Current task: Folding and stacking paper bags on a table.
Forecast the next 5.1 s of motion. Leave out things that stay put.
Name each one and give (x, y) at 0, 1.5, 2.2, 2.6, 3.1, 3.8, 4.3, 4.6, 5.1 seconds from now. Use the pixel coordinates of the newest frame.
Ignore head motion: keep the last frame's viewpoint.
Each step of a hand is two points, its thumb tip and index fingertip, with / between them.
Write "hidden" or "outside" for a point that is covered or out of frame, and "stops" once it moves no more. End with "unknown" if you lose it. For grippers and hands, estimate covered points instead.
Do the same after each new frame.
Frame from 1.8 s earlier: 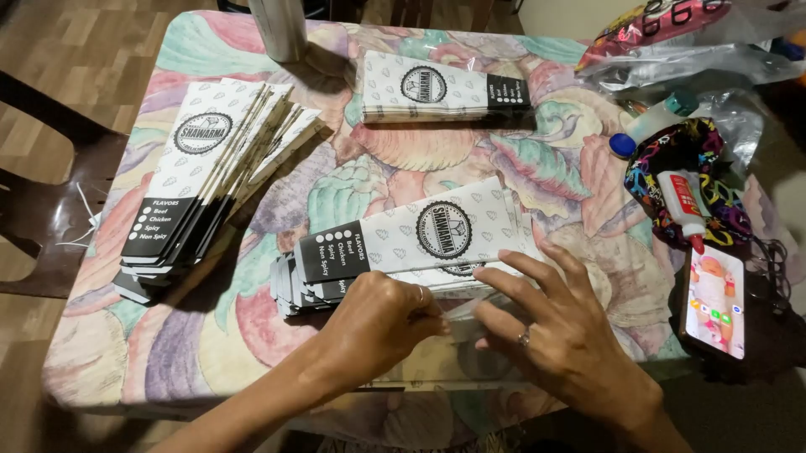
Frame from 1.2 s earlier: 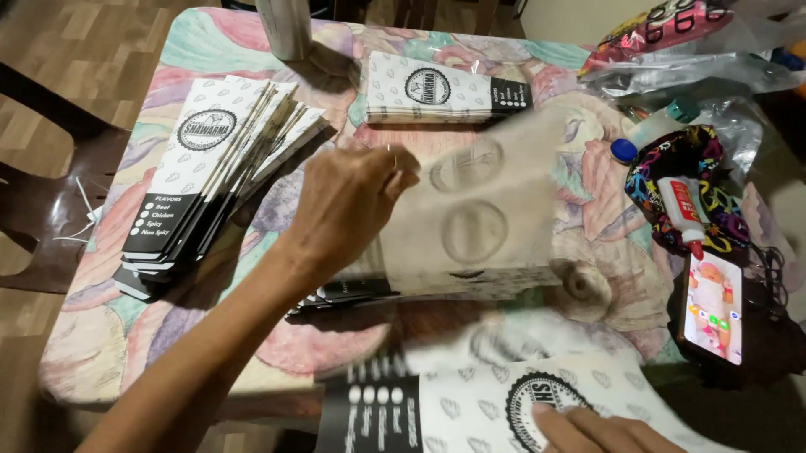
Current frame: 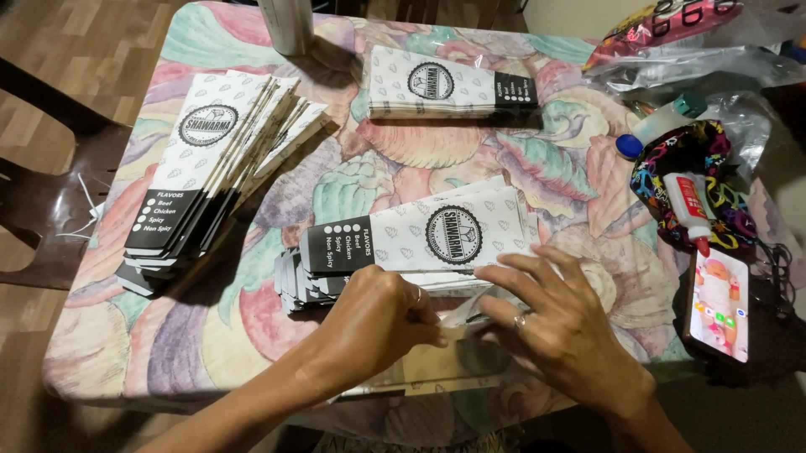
bunch of shawarma paper bags: (456, 346) (458, 351) (502, 400) (487, 344) (457, 344) (458, 336) (518, 372) (486, 345) (464, 337)
shawarma paper bag: hidden hidden (439, 243) (428, 237) (421, 237) (421, 237) hidden hidden hidden
left hand: (447, 338)/(439, 332) (441, 341)/(435, 336) (407, 186)/(404, 176) (435, 277)/(404, 264) (440, 315)/(439, 322) (449, 307)/(429, 312) (408, 203)/(396, 216) (443, 266)/(419, 262) (449, 324)/(419, 342)
right hand: (482, 325)/(483, 305) (479, 336)/(478, 320) (543, 426)/(543, 420) (521, 350)/(526, 346) (488, 312)/(483, 293) (503, 329)/(502, 329) (597, 390)/(567, 398) (525, 367)/(533, 358) (505, 319)/(479, 324)

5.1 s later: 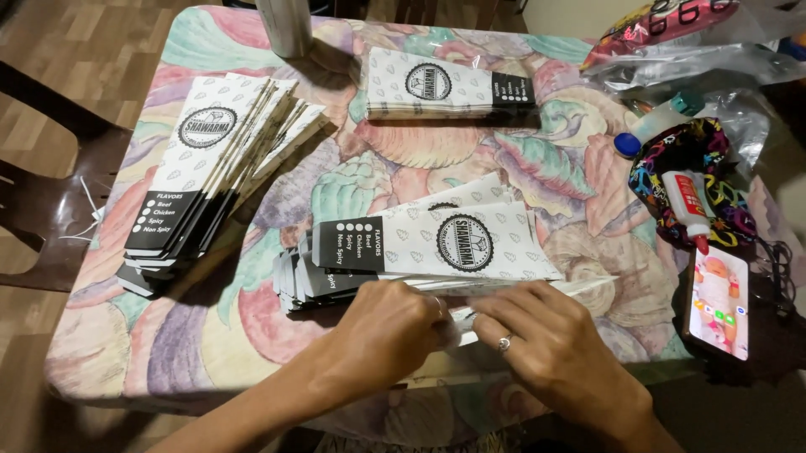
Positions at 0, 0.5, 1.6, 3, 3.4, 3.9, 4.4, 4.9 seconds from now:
bunch of shawarma paper bags: (463, 337) (523, 391) (453, 346) (470, 340) (462, 346) (490, 375) (493, 353) (470, 325)
shawarma paper bag: hidden hidden hidden hidden hidden (440, 245) (428, 227) (424, 233)
left hand: (449, 324)/(419, 342) (410, 188)/(396, 203) (453, 327)/(438, 323) (447, 324)/(451, 331) (460, 336)/(445, 332) (413, 163)/(411, 166) (414, 246)/(421, 234) (452, 319)/(448, 324)
right hand: (504, 318)/(478, 323) (574, 426)/(550, 385) (477, 318)/(478, 301) (497, 308)/(498, 314) (484, 337)/(484, 308) (533, 412)/(528, 408) (523, 359)/(524, 374) (501, 322)/(487, 295)

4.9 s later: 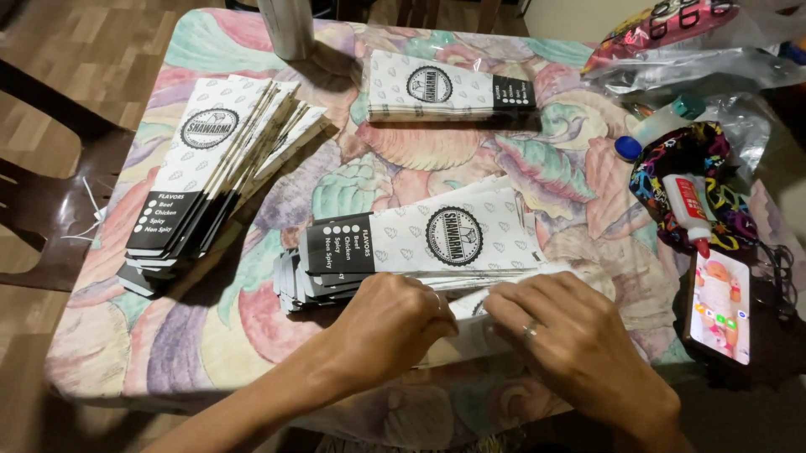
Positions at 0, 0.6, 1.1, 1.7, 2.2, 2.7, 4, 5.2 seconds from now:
bunch of shawarma paper bags: (472, 333) (499, 344) (517, 325) (414, 251) (420, 242) (420, 242) (420, 242) hidden
bunch of shawarma paper bags: hidden hidden hidden hidden (203, 154) (367, 118) (457, 320) (477, 340)
shawarma paper bag: hidden (453, 244) (420, 228) hidden hidden hidden hidden hidden
left hand: (453, 325)/(450, 330) (409, 208)/(409, 213) (407, 268)/(399, 255) (232, 183)/(173, 151) (192, 173)/(184, 151) (277, 224)/(274, 200) (449, 326)/(424, 328) (421, 315)/(405, 357)
right hand: (502, 330)/(488, 302) (517, 376)/(525, 376) outside/(612, 309) (420, 292)/(404, 230) (416, 292)/(399, 215) (496, 260)/(541, 149) (471, 325)/(482, 311) (504, 318)/(500, 317)

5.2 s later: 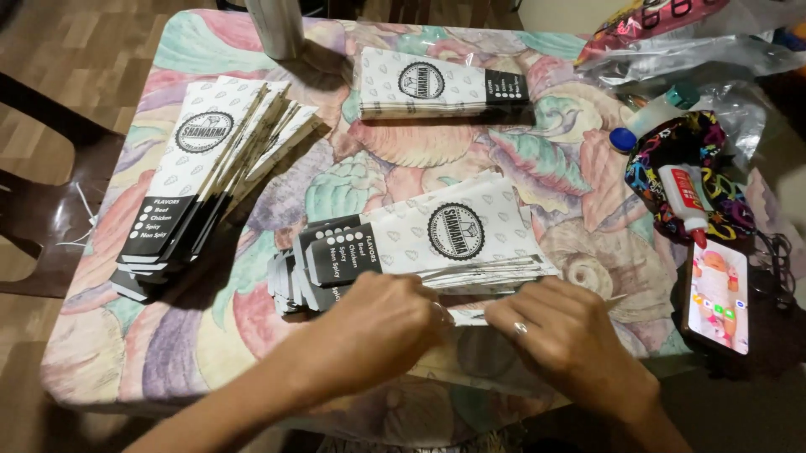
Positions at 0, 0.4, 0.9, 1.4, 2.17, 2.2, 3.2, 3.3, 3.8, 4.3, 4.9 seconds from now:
bunch of shawarma paper bags: (469, 337) (450, 347) (483, 386) (479, 353) (451, 353) (451, 356) (532, 412) (539, 419) (467, 327) (451, 346) (525, 373)
shawarma paper bag: hidden hidden (440, 250) (421, 230) (421, 233) (421, 233) hidden hidden hidden hidden hidden
shawarma paper bag: hidden hidden hidden hidden hidden hidden (430, 206) (425, 219) (422, 235) (422, 235) hidden
left hand: (413, 314)/(396, 356) (436, 321)/(433, 320) (404, 177)/(408, 197) (431, 262)/(402, 250) (438, 320)/(432, 329) (439, 322)/(433, 328) (402, 149)/(401, 157) (405, 172)/(393, 205) (449, 319)/(417, 339) (452, 329)/(433, 335) (404, 191)/(397, 215)
right hand: (495, 314)/(491, 314) (471, 328)/(472, 313) (513, 393)/(515, 378) (513, 359)/(525, 351) (473, 319)/(474, 306) (473, 321)/(476, 308) outside/(562, 418) (587, 430)/(564, 398) (498, 297)/(502, 315) (476, 319)/(474, 293) (569, 385)/(556, 391)

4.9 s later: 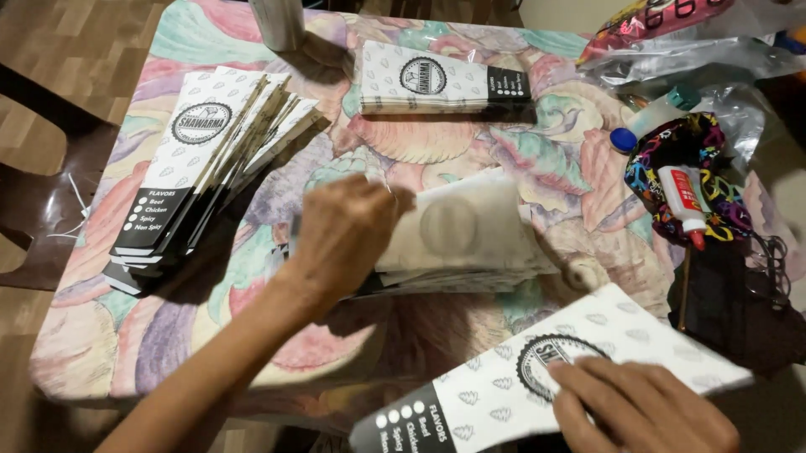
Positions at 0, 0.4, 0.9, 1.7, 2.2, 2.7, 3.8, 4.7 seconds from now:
bunch of shawarma paper bags: (529, 377) (481, 333) (449, 344) (535, 360) (486, 332) (464, 333) (502, 365) (455, 339)
shawarma paper bag: hidden hidden hidden (425, 243) (419, 226) (415, 235) hidden hidden
left hand: (409, 191)/(400, 215) (467, 325)/(424, 337) (436, 319)/(431, 319) (402, 184)/(403, 197) (419, 261)/(392, 244) (443, 308)/(444, 317) (409, 229)/(407, 221) (443, 316)/(439, 320)
right hand: (573, 391)/(559, 396) (516, 310)/(511, 319) (474, 316)/(477, 298) (593, 362)/(563, 372) (530, 333)/(527, 331) (488, 302)/(488, 287) (547, 375)/(543, 365) (478, 322)/(483, 297)

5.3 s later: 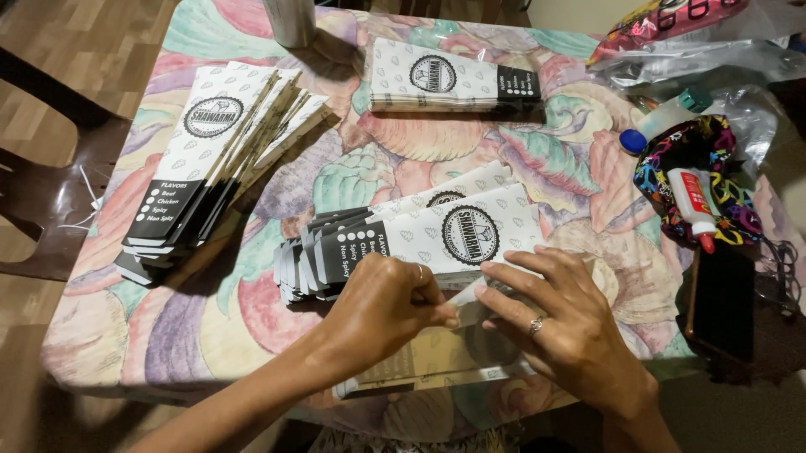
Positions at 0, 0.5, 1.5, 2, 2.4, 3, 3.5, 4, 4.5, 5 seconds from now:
bunch of shawarma paper bags: (456, 346) (527, 364) (472, 322) (466, 326) (461, 330) (456, 326) (457, 323) (541, 383) (502, 312) (464, 329)
shawarma paper bag: hidden (444, 232) (422, 224) (422, 224) (422, 224) (422, 224) (422, 224) hidden hidden hidden
shawarma paper bag: hidden hidden hidden hidden hidden hidden hidden (464, 227) (427, 220) (420, 221)
left hand: (460, 318)/(440, 318) (423, 179)/(408, 171) (448, 302)/(454, 315) (452, 302)/(453, 309) (459, 310)/(448, 312) (447, 303)/(436, 306) (456, 306)/(433, 306) (424, 161)/(422, 149) (431, 241)/(383, 253) (431, 300)/(432, 321)
right hand: (485, 324)/(479, 294) (592, 384)/(568, 396) (508, 317)/(504, 300) (504, 311)/(486, 290) (491, 312)/(475, 286) (475, 310)/(466, 277) (481, 301)/(472, 282) (586, 429)/(565, 383) (539, 351)/(540, 333) (488, 302)/(471, 295)

